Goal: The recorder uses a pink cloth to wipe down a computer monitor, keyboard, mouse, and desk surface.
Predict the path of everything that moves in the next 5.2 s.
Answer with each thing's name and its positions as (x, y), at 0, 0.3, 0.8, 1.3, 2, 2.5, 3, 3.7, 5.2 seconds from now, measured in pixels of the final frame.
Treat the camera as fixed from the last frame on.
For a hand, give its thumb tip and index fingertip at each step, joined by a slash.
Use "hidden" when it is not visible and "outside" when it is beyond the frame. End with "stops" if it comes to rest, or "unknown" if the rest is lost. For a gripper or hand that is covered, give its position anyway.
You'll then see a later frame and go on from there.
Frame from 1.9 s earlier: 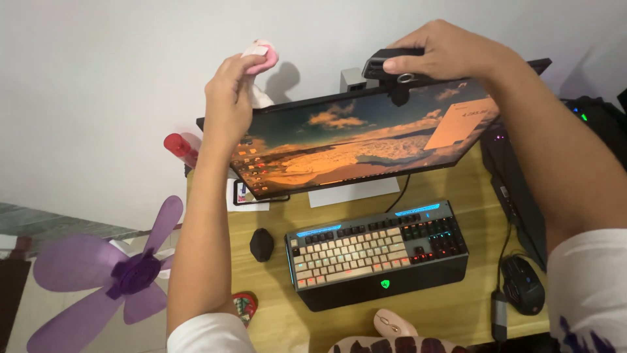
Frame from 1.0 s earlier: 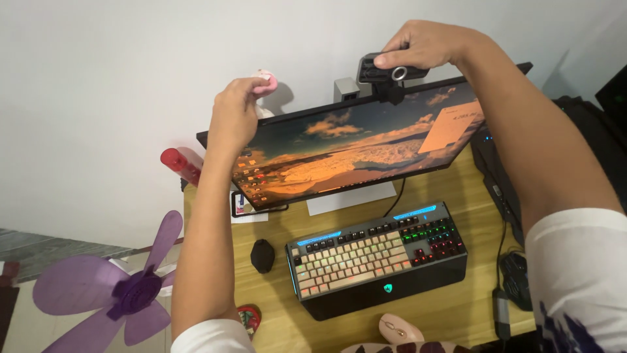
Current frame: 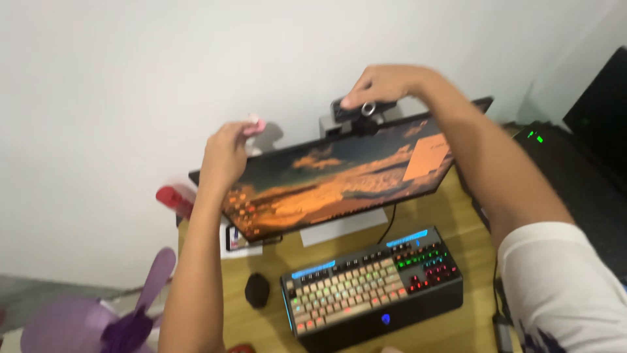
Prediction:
pink and white cloth: (255, 127) (251, 129) (253, 133) (254, 130) (250, 124) (256, 130) (290, 110) (303, 191) (232, 206)
black webcam: (363, 107) (365, 107) (371, 110) (361, 112) (351, 116) stops
left hand: (242, 133)/(253, 122) (240, 134)/(251, 125) (241, 142)/(251, 129) (244, 138)/(252, 127) (239, 129)/(248, 115) (246, 136)/(255, 124) (278, 113)/(285, 95) (336, 133)/(327, 145) (196, 167)/(223, 162)
right hand: (346, 105)/(354, 104) (344, 109)/(343, 107) (348, 118)/(344, 98) (353, 113)/(352, 89) (353, 144)/(344, 94) (360, 147)/(346, 92) (371, 152)/(365, 75) (405, 110)/(399, 85) (404, 108)/(410, 74)

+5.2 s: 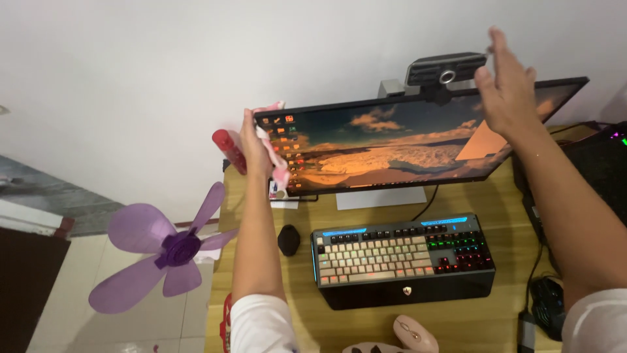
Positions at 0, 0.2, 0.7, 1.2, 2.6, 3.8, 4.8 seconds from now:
pink and white cloth: (273, 155) (284, 167) (295, 199) (295, 202) (376, 192) (448, 193) (476, 190)
left hand: (244, 111)/(269, 109) (253, 131)/(274, 124) (270, 170)/(281, 165) (269, 179)/(275, 173) (344, 189)/(362, 176) (415, 193)/(433, 190) (460, 180)/(463, 175)
right hand: (478, 71)/(495, 30) (502, 73)/(530, 28) (535, 114)/(579, 71) (510, 150)/(552, 114) (508, 197)/(539, 166) (531, 159)/(511, 148) (499, 179)/(482, 175)

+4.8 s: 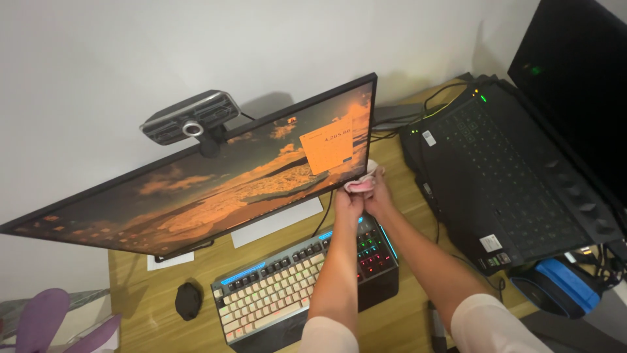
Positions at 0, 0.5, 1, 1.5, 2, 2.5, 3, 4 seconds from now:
pink and white cloth: (362, 182) (373, 188) (365, 177) (369, 149) (345, 48) (312, 63) (240, 89) (300, 213)
left hand: (345, 175)/(348, 169) (358, 188)/(356, 187) (335, 211)/(337, 206) (160, 169)/(127, 145) (155, 147)/(129, 129) (163, 149)/(130, 134) (159, 150)/(131, 134) (257, 270)/(259, 263)
right hand: (379, 166)/(363, 165) (381, 169)/(371, 162) (373, 149)/(365, 151) (367, 115)/(357, 116) (356, 31)/(338, 44) (308, 59)/(323, 60) (233, 89)/(259, 93) (302, 213)/(302, 208)

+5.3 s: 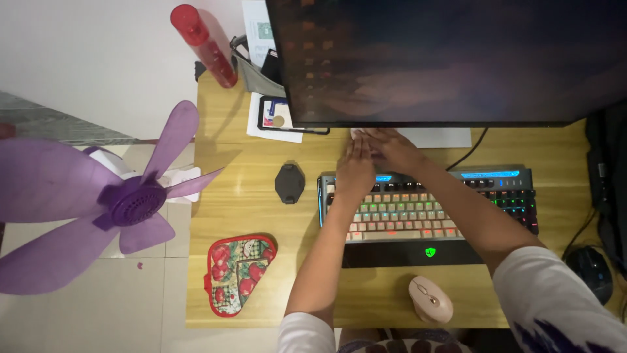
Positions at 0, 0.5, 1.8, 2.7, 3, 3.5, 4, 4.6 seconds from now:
pink and white cloth: (359, 134) (360, 142) (364, 130) (367, 130) (368, 126) (368, 118) (427, 134) (440, 116)
left hand: (366, 161)/(362, 137) (371, 166)/(363, 148) (359, 196)/(351, 174) (359, 192)/(344, 168) (360, 190)/(344, 166) (359, 193)/(344, 173) (377, 188)/(368, 161) (392, 136)/(375, 119)
right hand: (368, 157)/(356, 131) (361, 139)/(356, 135) (372, 124)/(366, 112) (369, 113)/(375, 108) (370, 108)/(370, 104) (369, 97)/(369, 89) (427, 115)/(423, 114) (442, 93)/(444, 80)

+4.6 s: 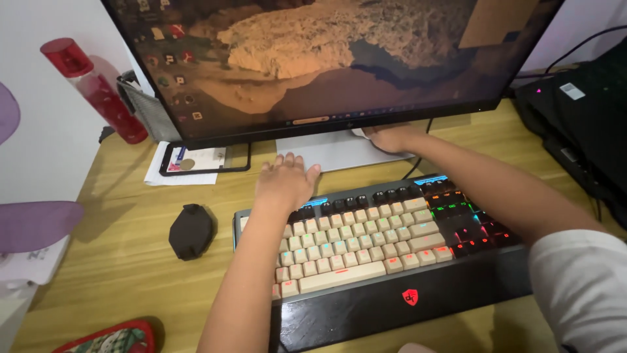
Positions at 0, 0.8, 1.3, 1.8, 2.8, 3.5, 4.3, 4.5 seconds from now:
pink and white cloth: (363, 132) (409, 111) (438, 108) (438, 108) (383, 161) (272, 201) (124, 262) (133, 294)
small black octagonal case: (191, 231) (191, 231) (191, 231) (191, 231) (191, 231) (162, 253) (108, 310) (109, 311)
left hand: (316, 167)/(297, 159) (328, 176)/(322, 189) (298, 238)/(307, 231) (258, 283)/(242, 243) (319, 278)/(301, 240) (179, 269)/(148, 224) (142, 306)/(50, 271) (141, 308)/(48, 264)
right hand: (363, 121)/(363, 114) (387, 173)/(384, 128) (574, 211)/(580, 184) (524, 266)/(539, 213) (379, 190)/(378, 147) (291, 223)/(276, 210) (157, 287)/(136, 281) (143, 336)/(149, 322)

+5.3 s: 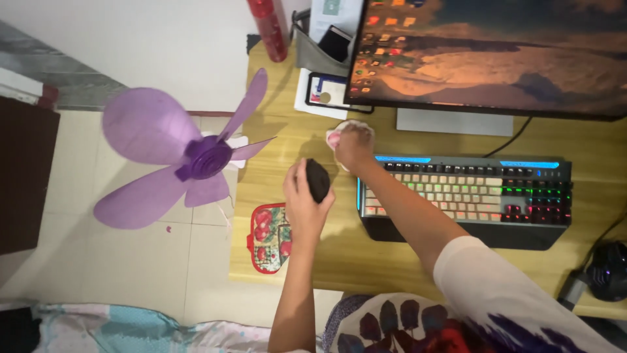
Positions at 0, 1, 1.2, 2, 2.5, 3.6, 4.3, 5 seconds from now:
pink and white cloth: (343, 137) (304, 202) (304, 202) (304, 202) (304, 202) (320, 194) (320, 194) (311, 181)
small black octagonal case: (316, 180) (414, 117) (419, 109) (404, 106) stops
backlit keyboard: (464, 199) (464, 199) (464, 199) (455, 185) (451, 178) (462, 164) stops
black-rimmed phone case with papers: (328, 93) (328, 93) (328, 93) (328, 93) (328, 93) (315, 81) (321, 79) (333, 100)
left hand: (330, 188)/(301, 160) (418, 135)/(409, 99) (424, 123)/(410, 95) (367, 175)/(360, 175) (364, 159)/(358, 162) (341, 201)/(306, 174) (338, 200)/(309, 174) (330, 184)/(309, 155)
right hand: (336, 141)/(344, 134) (421, 260)/(423, 232) (458, 257)/(473, 233) (570, 167)/(554, 178) (567, 157)/(545, 153) (309, 96)/(311, 70) (298, 110)/(293, 89) (323, 124)/(324, 118)

